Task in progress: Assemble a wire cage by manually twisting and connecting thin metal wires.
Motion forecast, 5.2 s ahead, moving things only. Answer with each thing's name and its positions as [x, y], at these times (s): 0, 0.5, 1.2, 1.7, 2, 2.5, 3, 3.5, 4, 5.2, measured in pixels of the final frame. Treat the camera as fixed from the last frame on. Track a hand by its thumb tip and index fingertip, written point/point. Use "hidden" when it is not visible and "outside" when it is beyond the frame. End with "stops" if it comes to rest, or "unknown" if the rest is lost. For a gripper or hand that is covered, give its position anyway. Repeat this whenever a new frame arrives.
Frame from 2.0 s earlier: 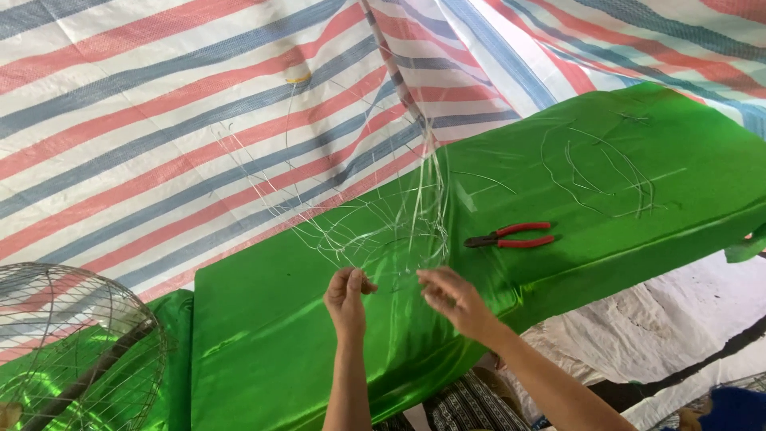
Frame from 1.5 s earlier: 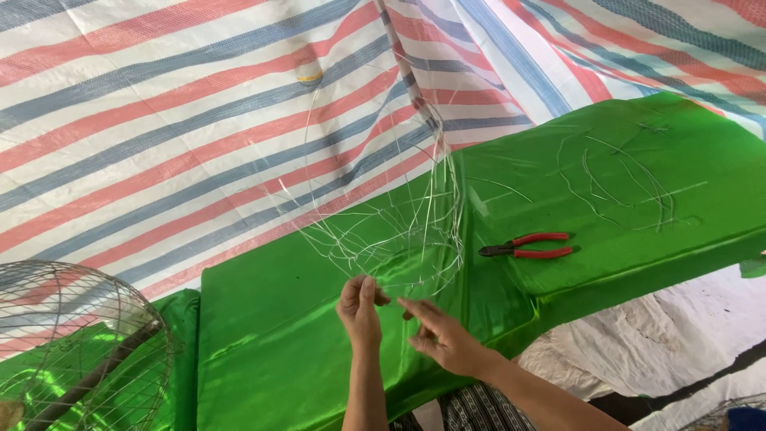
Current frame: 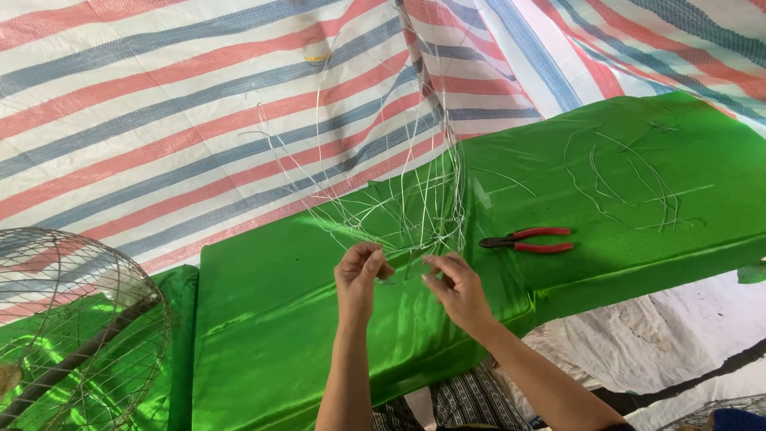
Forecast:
left hand: [380, 253]/[381, 252] [382, 253]/[382, 249] [381, 257]/[381, 249] [405, 287]/[405, 273] [415, 283]/[416, 278] [412, 283]/[413, 286] [395, 273]/[396, 274] [393, 277]/[395, 279] [395, 284]/[399, 289] [408, 286]/[406, 292]
right hand: [426, 276]/[424, 258] [414, 276]/[419, 263] [424, 281]/[428, 264] [420, 275]/[424, 266] [420, 276]/[425, 267] [427, 275]/[429, 262] [431, 271]/[429, 253] [422, 283]/[428, 273] [416, 264]/[408, 249] [414, 271]/[409, 254]

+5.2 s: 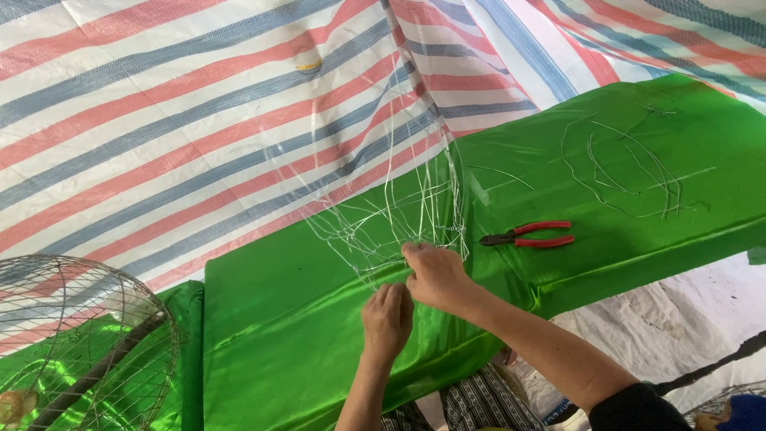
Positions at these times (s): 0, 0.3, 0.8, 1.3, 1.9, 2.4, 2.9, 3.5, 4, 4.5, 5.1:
partly built thin wire cage: [399, 220] [402, 221] [397, 224] [400, 225] [407, 226] [410, 233] [412, 261] stops
left hand: [407, 291]/[406, 298] [404, 292]/[407, 291] [403, 296]/[405, 293] [400, 290]/[401, 288] [411, 295]/[407, 278] [412, 304]/[406, 281] [420, 334]/[415, 342] [418, 335]/[411, 314] [408, 330]/[406, 297] [412, 332]/[408, 296] [411, 318]/[412, 301]
right hand: [413, 276]/[407, 259] [423, 282]/[409, 258] [420, 282]/[410, 271] [413, 278]/[405, 274] [422, 287]/[416, 274] [432, 294]/[426, 291] [437, 326]/[431, 324] [445, 325]/[436, 327] [440, 326]/[427, 321] [433, 323]/[437, 328] [444, 329]/[440, 336]

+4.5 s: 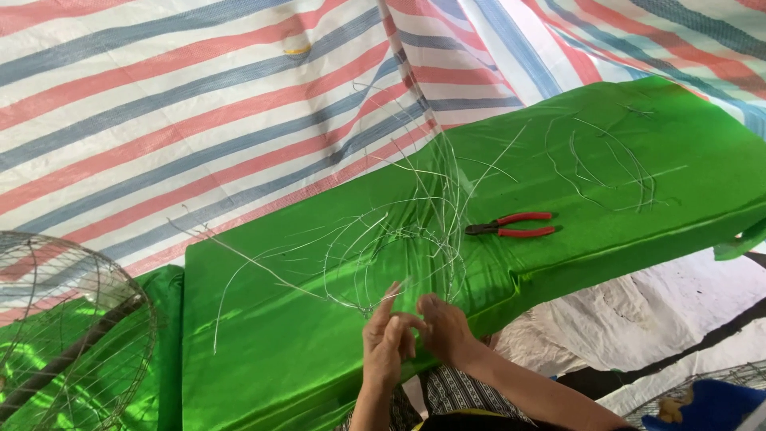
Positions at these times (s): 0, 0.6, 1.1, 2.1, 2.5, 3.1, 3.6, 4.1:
left hand: [398, 316]/[395, 282] [398, 304]/[398, 287] [402, 306]/[416, 311] [407, 310]/[414, 294] [406, 308]/[410, 293] [407, 307]/[416, 297] [400, 305]/[412, 298] [393, 306]/[405, 306]
right hand: [418, 311]/[422, 315] [429, 316]/[425, 323] [429, 319]/[407, 300] [427, 331]/[422, 312] [426, 318]/[423, 285] [434, 316]/[426, 273] [439, 300]/[437, 271] [432, 311]/[429, 287]

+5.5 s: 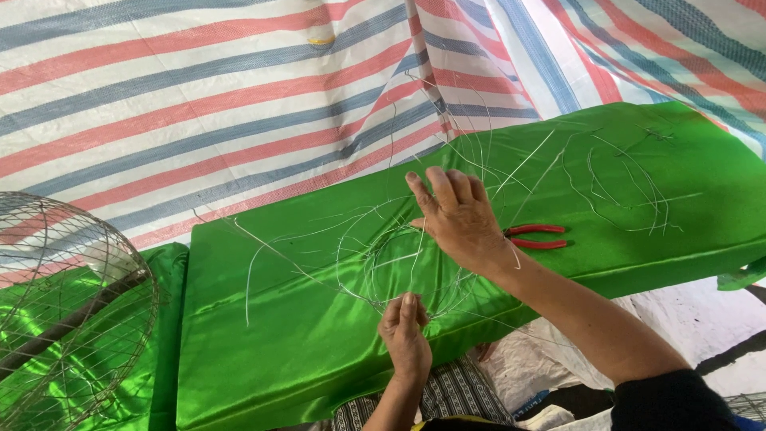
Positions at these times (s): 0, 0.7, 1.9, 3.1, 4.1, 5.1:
partly built thin wire cage: [407, 245] [407, 249] [411, 247] [413, 247] [417, 243] [425, 247]
right hand: [415, 226]/[409, 174] [404, 234]/[411, 207] [416, 297]/[441, 279] [427, 300]/[439, 306] [437, 316]/[437, 318] [445, 308]/[439, 325]

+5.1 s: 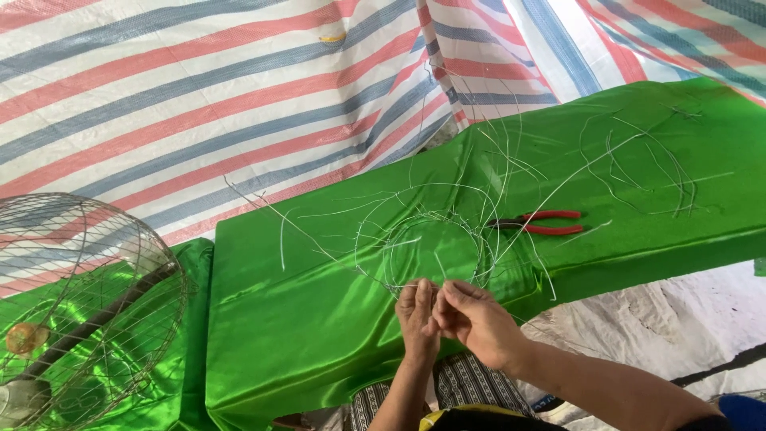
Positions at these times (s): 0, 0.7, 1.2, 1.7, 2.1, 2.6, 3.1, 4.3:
left hand: [425, 286]/[436, 295] [432, 283]/[434, 286] [427, 279]/[432, 286] [427, 271]/[434, 283] [429, 273]/[435, 287] [438, 280]/[439, 287] [436, 281]/[438, 289] [439, 272]/[444, 300]
right hand: [448, 293]/[442, 309] [438, 306]/[437, 329] [374, 247]/[379, 272] [383, 197]/[362, 202] [398, 162]/[382, 170] [404, 150]/[389, 160] [401, 149]/[389, 163] [408, 174]/[396, 163]

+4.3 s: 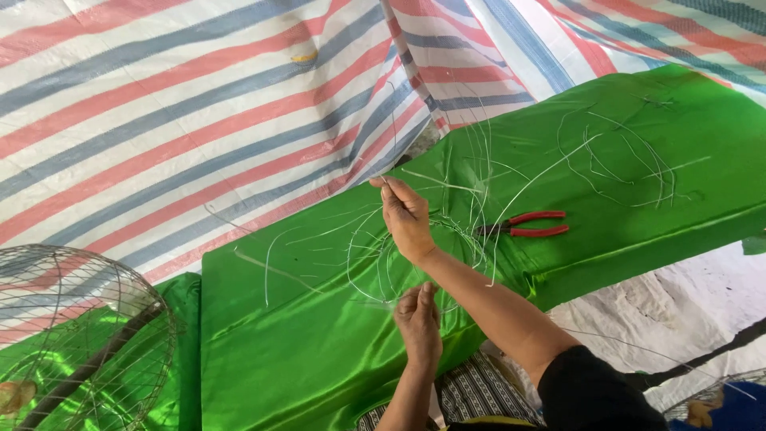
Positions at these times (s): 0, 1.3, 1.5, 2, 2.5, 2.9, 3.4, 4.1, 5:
partly built thin wire cage: [416, 239] [420, 238] [416, 241] [411, 240] [406, 222] [404, 215] [397, 211] [398, 212] [403, 213]
left hand: [428, 287]/[436, 314] [422, 288]/[427, 280] [417, 286]/[424, 282] [401, 282]/[412, 282] [403, 265]/[413, 276] [405, 258]/[409, 272] [387, 235]/[396, 236] [392, 238]/[400, 242] [402, 252]/[407, 244]
right hand: [386, 191]/[372, 181] [531, 304]/[519, 291] [488, 323]/[481, 313] [429, 313]/[417, 292] [414, 288]/[407, 284] [419, 280]/[413, 268] [423, 305]/[416, 288] [410, 286]/[408, 287] [425, 290]/[416, 280]

